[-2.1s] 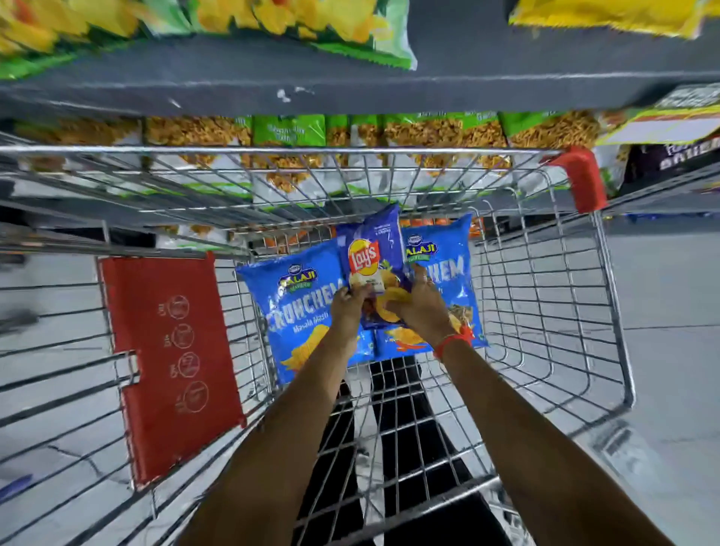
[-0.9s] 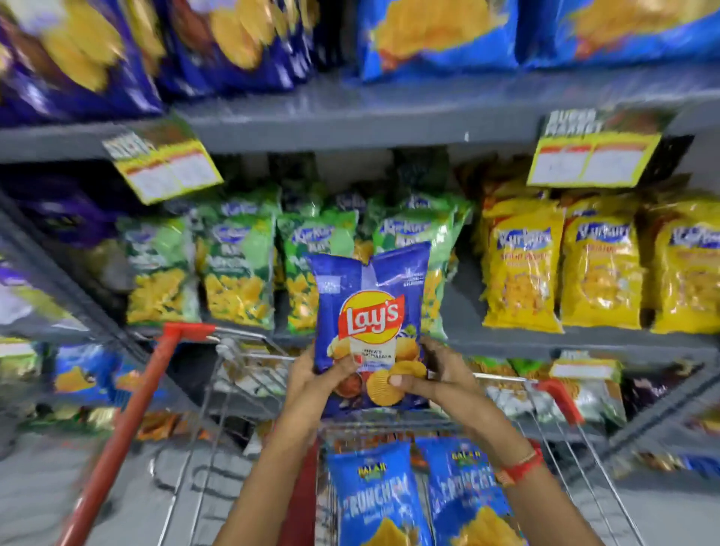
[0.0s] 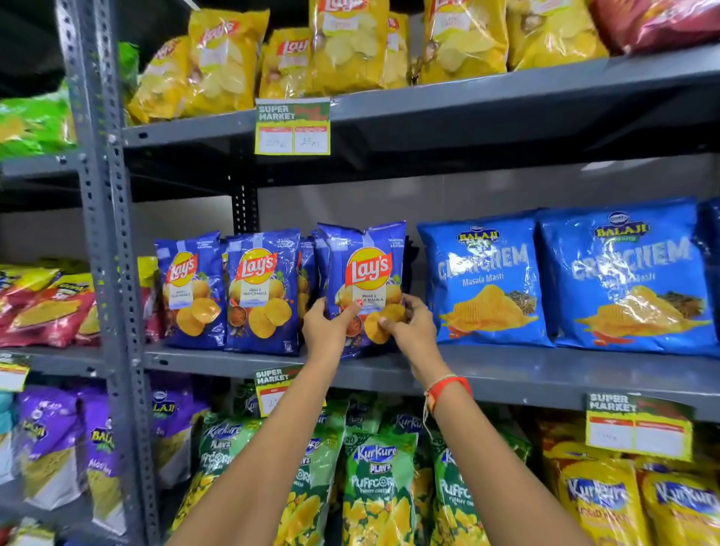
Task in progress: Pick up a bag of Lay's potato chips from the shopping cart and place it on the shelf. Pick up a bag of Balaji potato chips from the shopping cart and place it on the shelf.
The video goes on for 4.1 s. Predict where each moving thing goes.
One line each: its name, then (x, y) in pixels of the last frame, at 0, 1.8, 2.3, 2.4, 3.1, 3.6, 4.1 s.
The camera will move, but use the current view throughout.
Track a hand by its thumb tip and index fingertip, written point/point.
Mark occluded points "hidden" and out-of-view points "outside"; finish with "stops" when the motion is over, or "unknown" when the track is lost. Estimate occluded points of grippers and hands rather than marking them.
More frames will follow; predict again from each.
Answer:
blue Balaji Crunchem chips bag: hidden outside outside outside (459, 465) (486, 285) (492, 281)
left hand: (359, 301)/(346, 301) outside outside outside (433, 494)/(416, 461) (468, 297)/(445, 280) (490, 283)/(435, 270)
right hand: (377, 321)/(397, 297) outside outside outside (489, 519)/(507, 485) (516, 310)/(528, 292) (530, 290)/(554, 276)

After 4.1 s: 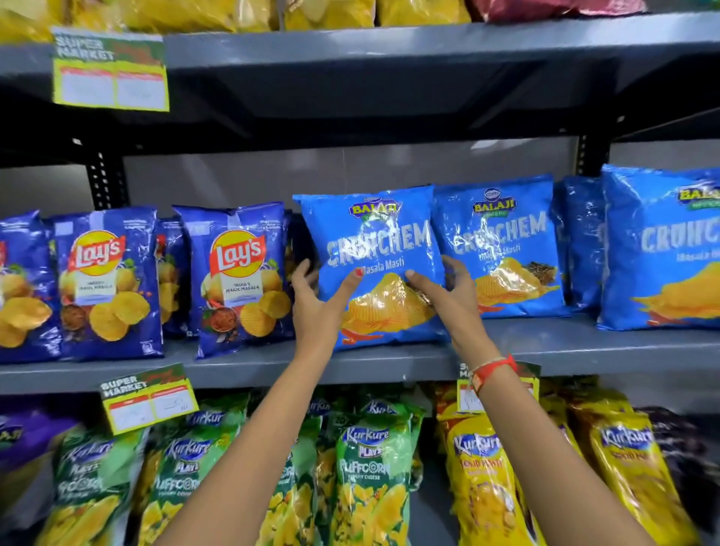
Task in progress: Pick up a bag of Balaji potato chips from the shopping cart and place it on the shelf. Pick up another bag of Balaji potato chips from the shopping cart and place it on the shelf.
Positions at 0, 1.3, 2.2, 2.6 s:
blue Balaji Crunchem chips bag: (375, 266) hidden hidden (376, 307)
blue Balaji Crunchem chips bag: hidden outside outside (514, 522)
left hand: (365, 270)/(316, 257) outside outside outside/(455, 532)
right hand: (408, 273)/(432, 259) outside outside outside

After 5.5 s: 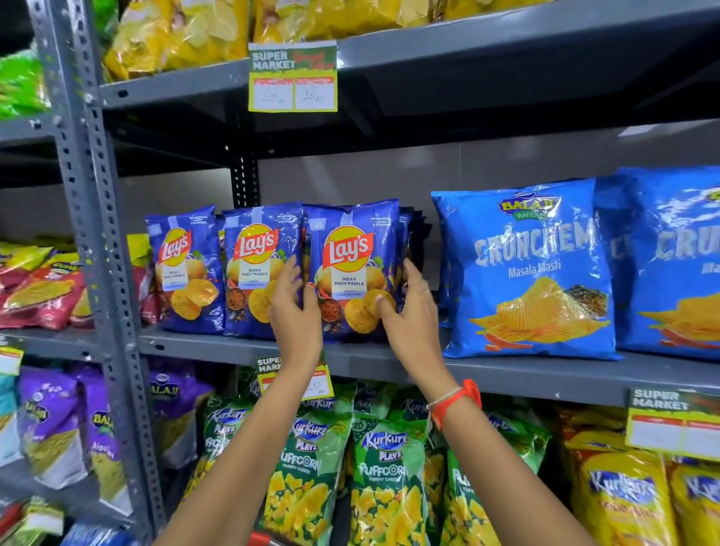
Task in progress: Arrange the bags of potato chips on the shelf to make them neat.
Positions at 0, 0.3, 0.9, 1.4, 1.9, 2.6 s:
dark blue Lay's chips bag: (352, 270) (338, 272) stops
blue Balaji Crunchem chips bag: (526, 271) (526, 271) (512, 269) (504, 269) stops
blue Balaji Crunchem chips bag: (677, 265) (677, 265) (677, 265) (677, 265) (671, 264) (652, 259)
left hand: (309, 283)/(295, 258) (411, 262)/(405, 230) (519, 311)/(467, 242) (497, 275)/(479, 242) outside/(632, 252) outside/(655, 251)
right hand: (381, 293)/(406, 255) (535, 256)/(549, 222) (539, 327)/(589, 270) (627, 286)/(682, 238) outside outside

